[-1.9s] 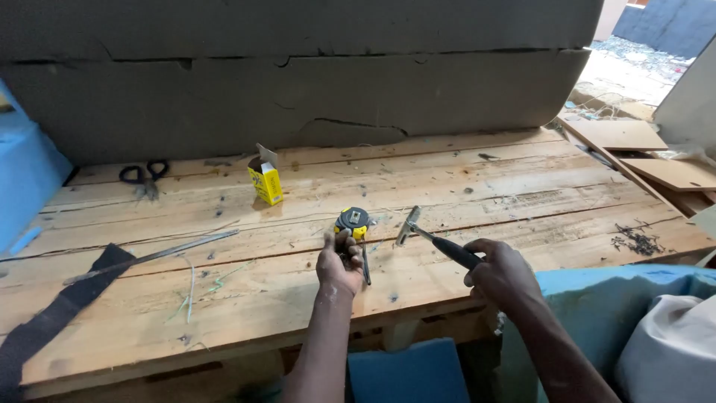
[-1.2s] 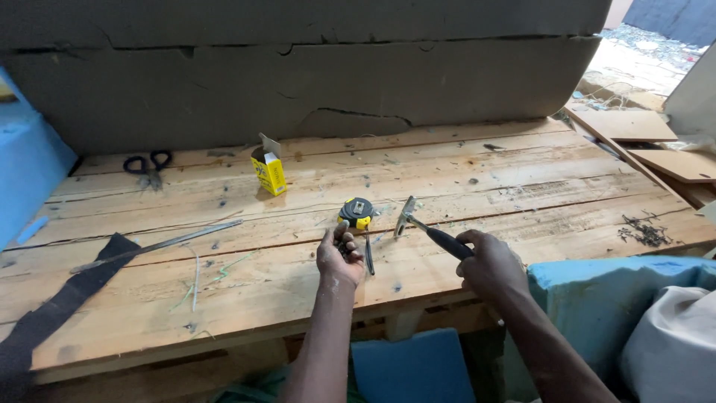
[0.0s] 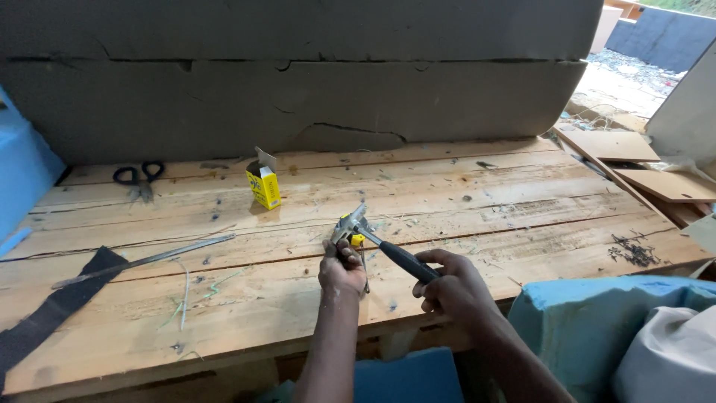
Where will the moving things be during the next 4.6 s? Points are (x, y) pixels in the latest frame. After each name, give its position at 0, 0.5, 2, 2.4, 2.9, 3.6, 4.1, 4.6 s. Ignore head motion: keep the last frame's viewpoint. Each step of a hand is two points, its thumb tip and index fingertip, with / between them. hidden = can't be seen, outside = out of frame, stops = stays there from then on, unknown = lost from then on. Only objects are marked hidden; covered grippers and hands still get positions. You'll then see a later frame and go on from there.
small hammer with black grip: (387, 247) (414, 194) (396, 159) (424, 167) (438, 171) (455, 187) (474, 186) (480, 176)
handful of small black nails: (345, 256) hidden hidden (313, 235) (314, 234) (318, 235) (318, 236) (323, 231)
left hand: (327, 239)/(336, 239) (293, 202)/(308, 201) (304, 220)/(313, 220) (304, 216)/(314, 216) (304, 214)/(315, 214) (306, 219)/(318, 216) (309, 217)/(321, 214) (316, 213)/(330, 214)
right hand: (429, 290)/(417, 257) (433, 221)/(430, 204) (415, 183)/(409, 166) (433, 193)/(436, 173) (449, 199)/(448, 181) (469, 217)/(470, 197) (479, 213)/(487, 195) (477, 199)/(489, 188)

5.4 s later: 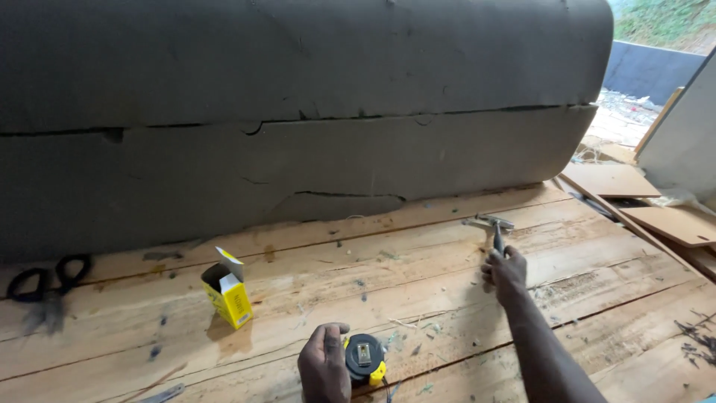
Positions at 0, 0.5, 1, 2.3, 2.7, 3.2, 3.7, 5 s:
small hammer with black grip: (498, 240) (485, 240) (488, 243) (593, 333) (578, 331) outside outside outside
handful of small black nails: hidden hidden hidden hidden hidden (454, 357) (436, 396) hidden
left hand: (332, 330)/(348, 333) (334, 331)/(349, 333) (335, 332)/(350, 333) (320, 323)/(331, 315) (388, 326)/(408, 322) (428, 327)/(447, 334) (423, 354)/(437, 345) (431, 344)/(451, 354)
right hand: (491, 250)/(493, 251) (480, 258)/(488, 258) (482, 263)/(484, 260) (595, 368)/(589, 348) (587, 363)/(585, 351) outside outside outside

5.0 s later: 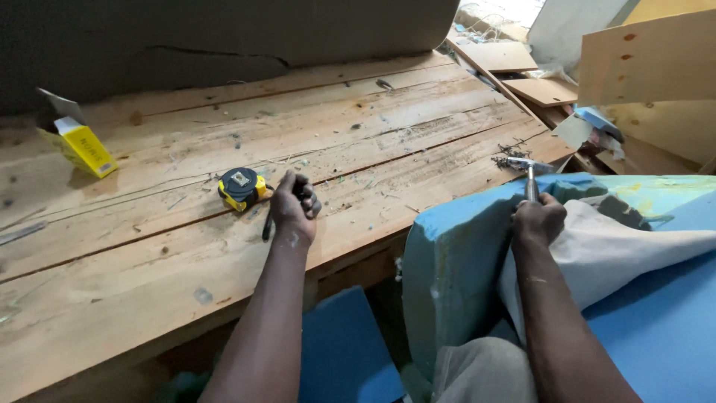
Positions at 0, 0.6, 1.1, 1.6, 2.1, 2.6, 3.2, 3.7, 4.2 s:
small hammer with black grip: (531, 186) (487, 166) (331, 171) (347, 179) (356, 173) (518, 157) (530, 176) (455, 145) (313, 171)
handful of small black nails: hidden hidden hidden hidden (297, 190) (310, 206) hidden hidden hidden
left hand: (291, 172)/(307, 176) (339, 176)/(352, 178) (256, 153)/(284, 164) (287, 169)/(296, 179) (291, 166)/(294, 170) (296, 182)/(308, 191) (299, 186)/(314, 189) (298, 187)/(315, 188) (263, 171)/(279, 173)
right hand: (524, 203)/(535, 193) (497, 184)/(496, 171) (378, 192)/(361, 167) (390, 202)/(375, 173) (402, 190)/(388, 171) (512, 170)/(517, 159) (534, 188)/(541, 179) (481, 167)/(480, 151) (359, 200)/(345, 175)

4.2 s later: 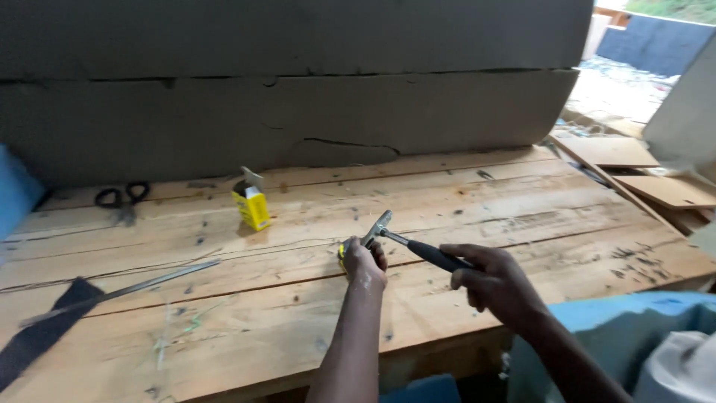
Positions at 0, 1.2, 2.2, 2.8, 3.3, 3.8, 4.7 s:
small hammer with black grip: (414, 246) (520, 218) (637, 258) (606, 247) (414, 231) (382, 255) (534, 232)
handful of small black nails: hidden hidden hidden hidden (360, 237) (337, 258) hidden
left hand: (356, 238)/(370, 241) (361, 236)/(374, 240) (435, 263)/(449, 267) (427, 263)/(442, 264) (338, 217)/(359, 223) (307, 240)/(335, 252) (422, 251)/(438, 255)
right hand: (455, 278)/(442, 253) (522, 246)/(523, 225) (651, 293)/(647, 260) (617, 272)/(616, 251) (456, 266)/(449, 243) (431, 290)/(419, 260) (547, 253)/(536, 230)

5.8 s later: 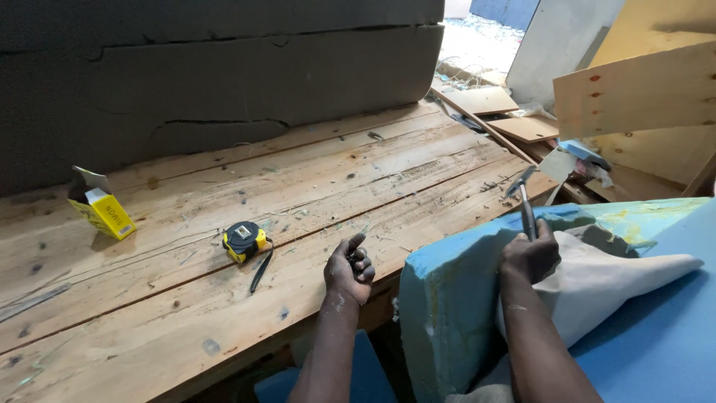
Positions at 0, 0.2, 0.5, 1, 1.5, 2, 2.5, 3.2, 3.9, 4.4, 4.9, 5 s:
small hammer with black grip: (527, 209) (532, 210) (528, 212) (531, 220) (529, 216) (524, 206) (508, 206) (346, 206) (345, 217) (342, 222) (271, 177) (226, 164)
handful of small black nails: (355, 264) (355, 262) (358, 262) (358, 264) (358, 263) (360, 262) (362, 263) (305, 232) (298, 252) (291, 247) hidden hidden
left hand: (345, 243)/(361, 235) (349, 241)/(364, 237) (352, 239)/(366, 237) (355, 240)/(368, 238) (352, 238)/(366, 237) (353, 239)/(367, 237) (353, 240)/(368, 239) (276, 213)/(304, 215) (295, 223)/(298, 231) (278, 224)/(280, 222) (213, 164)/(224, 169) (166, 155)/(175, 161)
right hand: (525, 238)/(540, 223) (530, 237)/(542, 225) (531, 239)/(544, 227) (531, 235)/(522, 232) (531, 229)/(537, 225) (525, 218)/(524, 213) (517, 220)/(520, 214) (394, 216)/(382, 201) (388, 226)/(377, 210) (395, 235)/(379, 221) (309, 204)/(306, 180) (260, 196)/(258, 170)

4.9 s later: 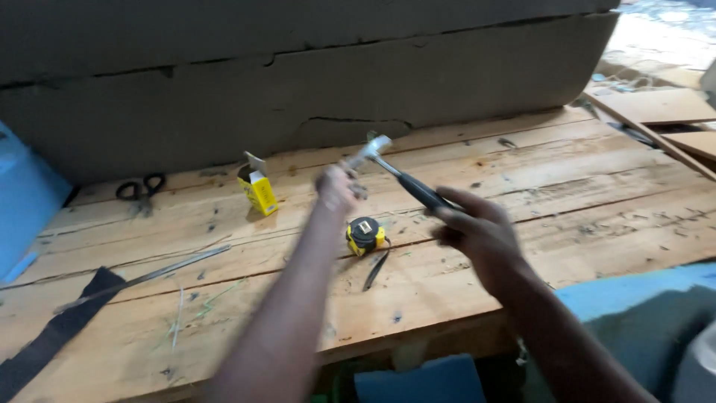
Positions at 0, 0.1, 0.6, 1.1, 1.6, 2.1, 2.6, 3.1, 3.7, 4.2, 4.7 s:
small hammer with black grip: (405, 180) (366, 164) (340, 181) (317, 187) (307, 194) (303, 202) (299, 212) (317, 201) (308, 195) (269, 207) (274, 208)
small yellow cardboard box: (258, 191) (258, 191) (258, 191) (258, 191) (258, 191) (258, 191) (258, 191) (258, 191) (257, 198) (183, 198) (179, 218)
left hand: (343, 160)/(352, 166) (308, 149)/(314, 155) (229, 172)/(227, 184) (250, 173)/(243, 179) (248, 171)/(248, 172) (248, 169)/(252, 174) (255, 172)/(265, 172) (261, 165)/(262, 164) (264, 195)/(238, 144) (190, 193)/(146, 148) (191, 192)/(152, 143)
right hand: (442, 213)/(439, 187) (394, 199)/(394, 172) (366, 207)/(367, 189) (345, 212)/(345, 195) (337, 217)/(336, 200) (333, 222)/(331, 206) (323, 234)/(319, 217) (336, 221)/(337, 206) (321, 212)/(326, 201) (281, 222)/(288, 210) (297, 220)/(297, 212)

